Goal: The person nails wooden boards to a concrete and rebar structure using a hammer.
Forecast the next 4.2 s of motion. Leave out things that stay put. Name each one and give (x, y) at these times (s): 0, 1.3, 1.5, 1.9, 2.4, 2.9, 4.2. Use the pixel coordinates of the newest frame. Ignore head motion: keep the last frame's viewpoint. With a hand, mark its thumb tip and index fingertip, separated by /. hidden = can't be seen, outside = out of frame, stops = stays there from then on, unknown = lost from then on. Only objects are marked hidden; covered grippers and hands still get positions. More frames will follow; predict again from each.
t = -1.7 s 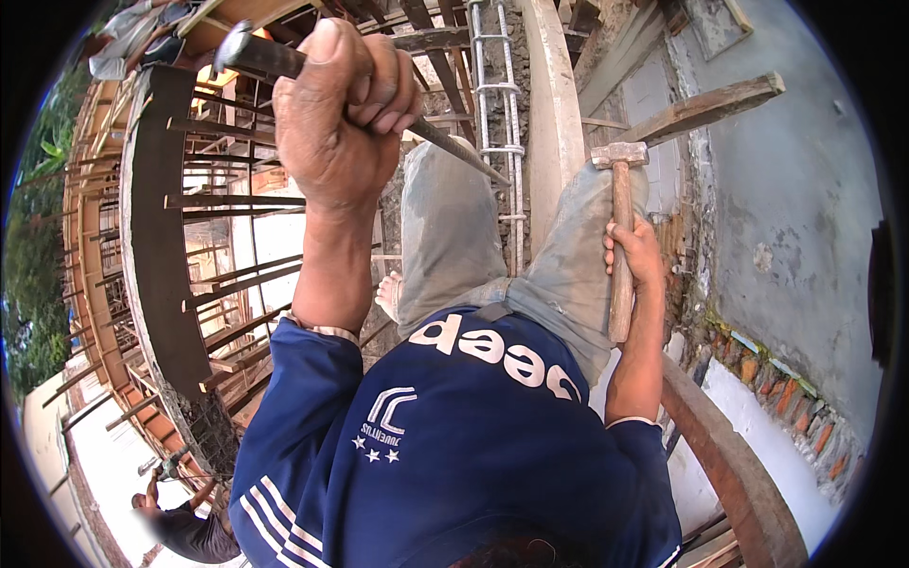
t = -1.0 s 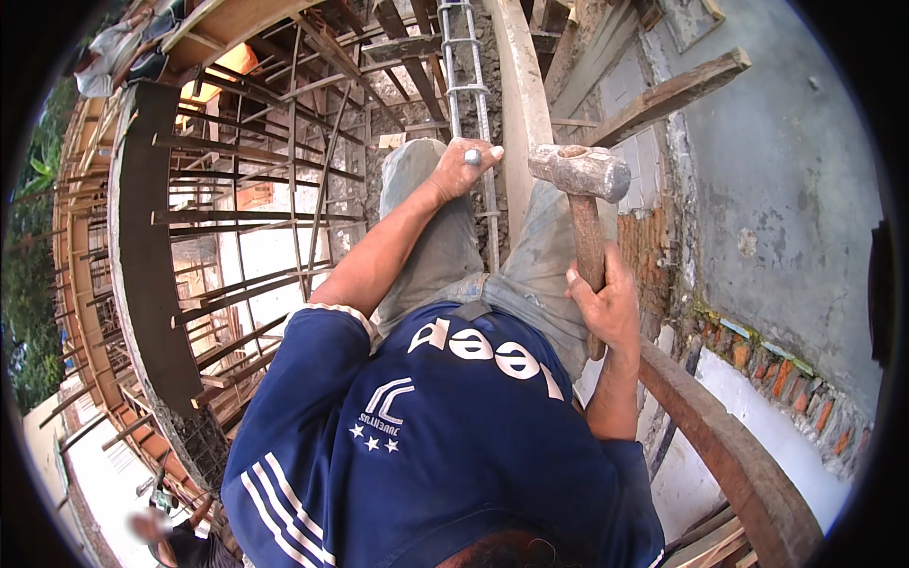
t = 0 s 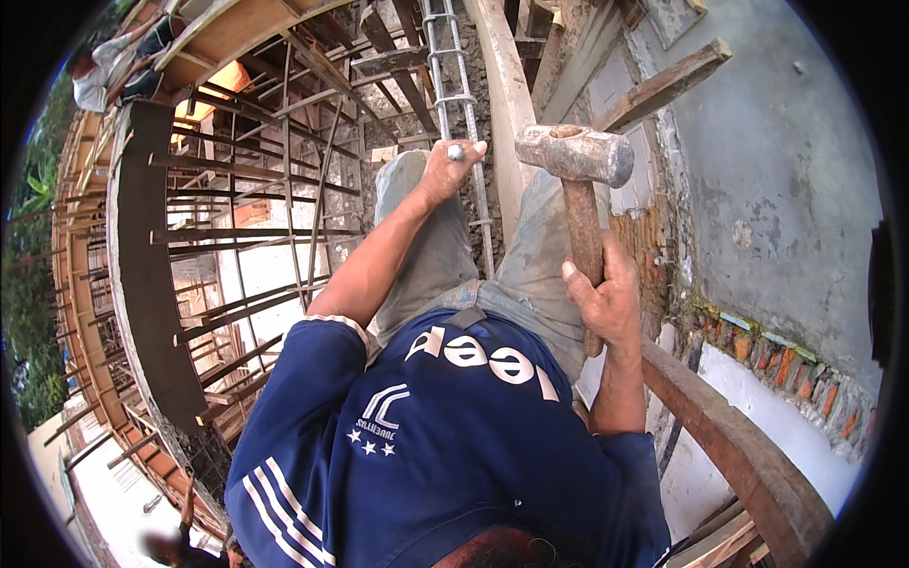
short sledgehammer with wooden handle: (581, 216) (521, 194) (580, 214) (568, 237) (568, 241) (576, 241) (564, 240)
long steel chisel rod: (456, 156) (460, 151) (459, 152) (450, 141) (471, 145) (447, 156) (432, 113)
left hand: (486, 146)/(471, 165) (481, 158)/(479, 157) (487, 141)/(466, 163) (479, 127)/(461, 152) (502, 138)/(478, 159) (467, 132)/(461, 159) (264, 1)/(308, 95)
right hand: (568, 266)/(582, 253) (522, 240)/(536, 227) (571, 246)/(580, 238) (558, 264)/(566, 263) (559, 264)/(568, 263) (563, 264)/(569, 265) (555, 259)/(558, 257)

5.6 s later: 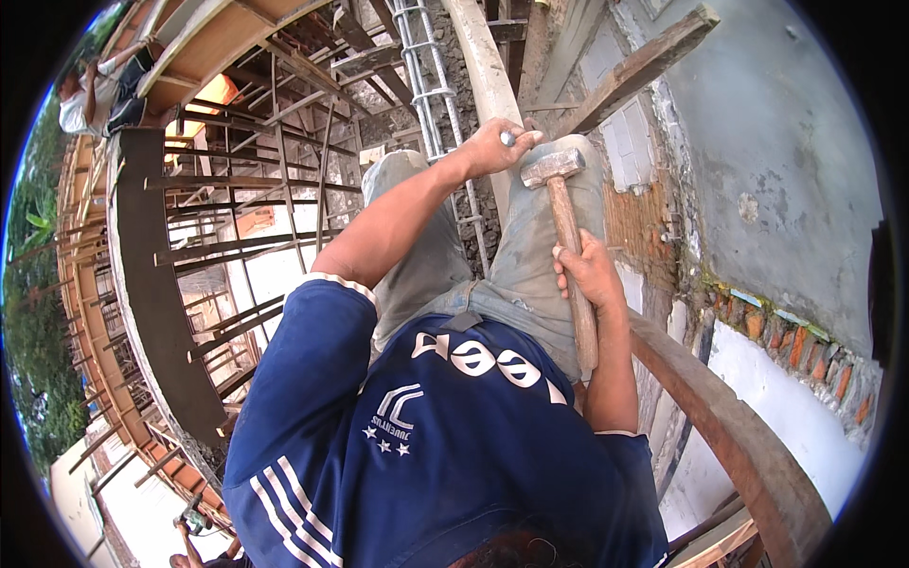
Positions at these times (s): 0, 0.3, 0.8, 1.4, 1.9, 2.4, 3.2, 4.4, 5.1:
short sledgehammer with wooden handle: (567, 231) (565, 228) (566, 228) (679, 213) (861, 304) (592, 107) (579, 174) (576, 187) (641, 212)
long steel chisel rod: (503, 145) (458, 120) (497, 80) (471, 89) (485, 59) (484, 74) (484, 59) (514, 215) (457, 71)
left hand: (536, 134)/(515, 149) (487, 99)/(476, 126) (537, 60)/(509, 89) (501, 83)/(480, 110) (512, 57)/(494, 80) (509, 70)/(495, 88) (502, 49)/(495, 68) (536, 193)/(512, 211) (489, 64)/(469, 89)
right hand: (555, 248)/(559, 247) (555, 247)/(559, 246) (555, 246)/(559, 247) (627, 266)/(642, 239) unknown

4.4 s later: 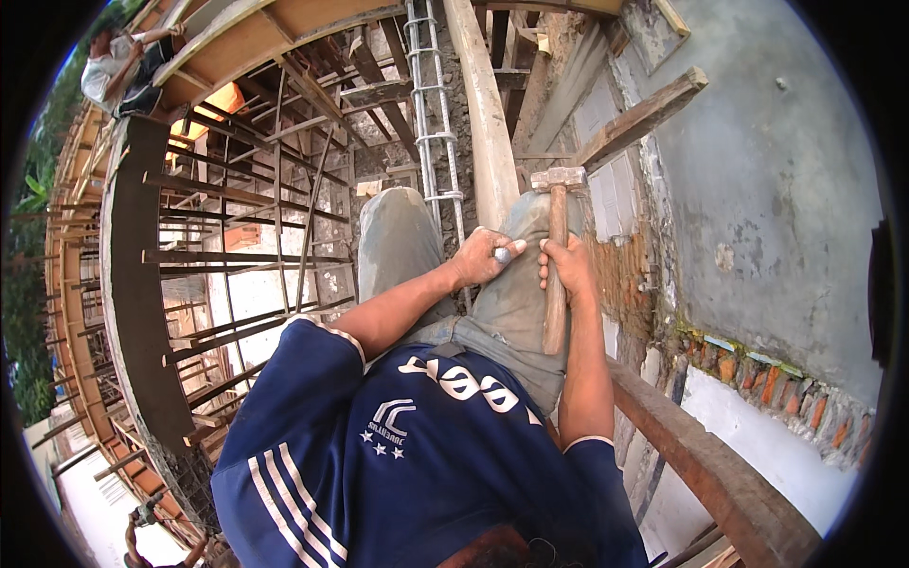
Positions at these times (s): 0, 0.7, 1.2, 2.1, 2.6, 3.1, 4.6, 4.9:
short sledgehammer with wooden handle: (558, 234) (615, 258) (800, 370) (791, 271) (539, 218) hidden (584, 196) (552, 236)
long steel chisel rod: (498, 257) (460, 118) (481, 134) (472, 144) (486, 150) (502, 151) (499, 151) (476, 152)
left hand: (521, 238)/(497, 253) (490, 115)/(468, 137) (508, 130)/(482, 149) (500, 135)/(480, 160) (518, 159)/(512, 157) (523, 149)/(497, 163) (519, 154)/(494, 162) (502, 150)/(480, 162)
right hand: (543, 239)/(547, 242) (583, 290)/(590, 283) (769, 346)/(790, 318) (724, 296)/(738, 271) (542, 255)/(557, 236) unknown

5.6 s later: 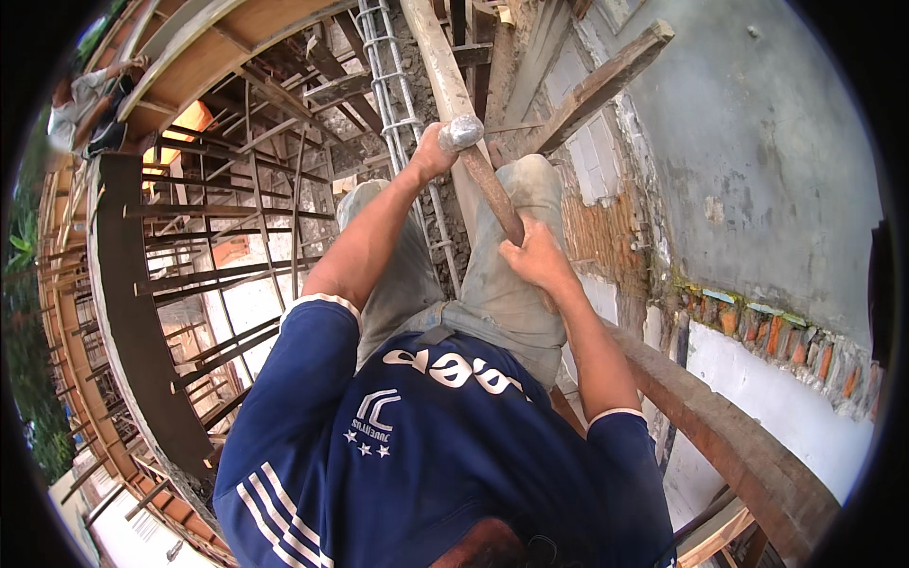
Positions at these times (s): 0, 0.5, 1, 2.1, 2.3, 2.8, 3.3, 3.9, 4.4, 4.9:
short sledgehammer with wooden handle: (493, 192) (529, 201) stops
long steel chisel rod: (426, 102) (416, 78) (406, 120) (415, 158) (419, 154) (428, 156) (407, 142) (410, 138) (435, 126) (418, 139)
left hand: (468, 134)/(461, 134) (424, 60)/(423, 82) (430, 95)/(428, 122) (443, 138)/(436, 163) (446, 128)/(432, 153) (452, 137)/(439, 157) (399, 75)/(393, 108) (436, 112)/(428, 137) (461, 108)/(452, 137) (438, 119)/(437, 139)
right hand: (506, 235)/(515, 217) (512, 233)/(513, 235) (512, 226)/(513, 227) stops

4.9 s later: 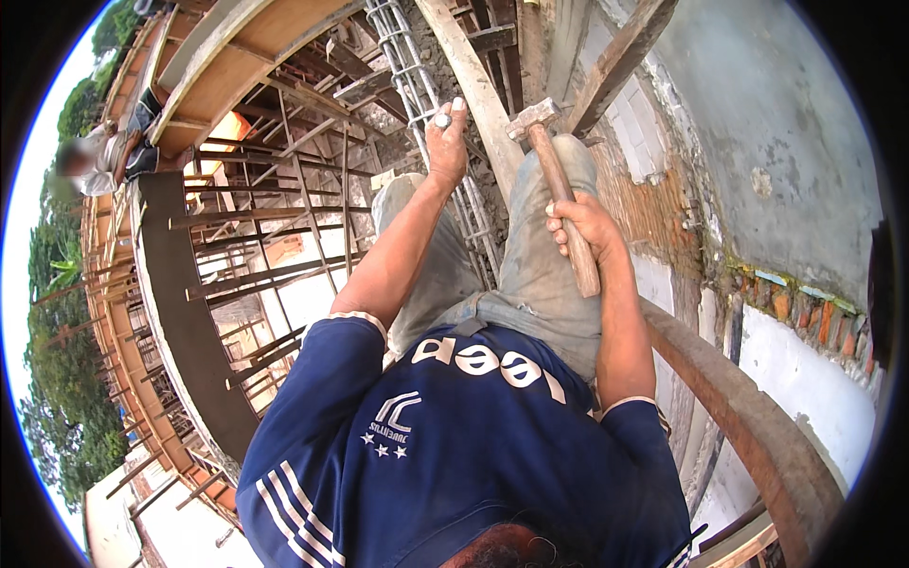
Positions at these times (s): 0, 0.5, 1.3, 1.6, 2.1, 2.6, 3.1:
long steel chisel rod: (443, 126) (476, 134) (455, 122) (477, 119) (479, 141) (253, 226) (434, 173)
left hand: (460, 104)/(462, 124) (504, 121)/(490, 143) (486, 106)/(475, 135) (503, 108)/(493, 131) (510, 98)/(498, 128) (134, 174)/(215, 208) (462, 157)/(456, 182)

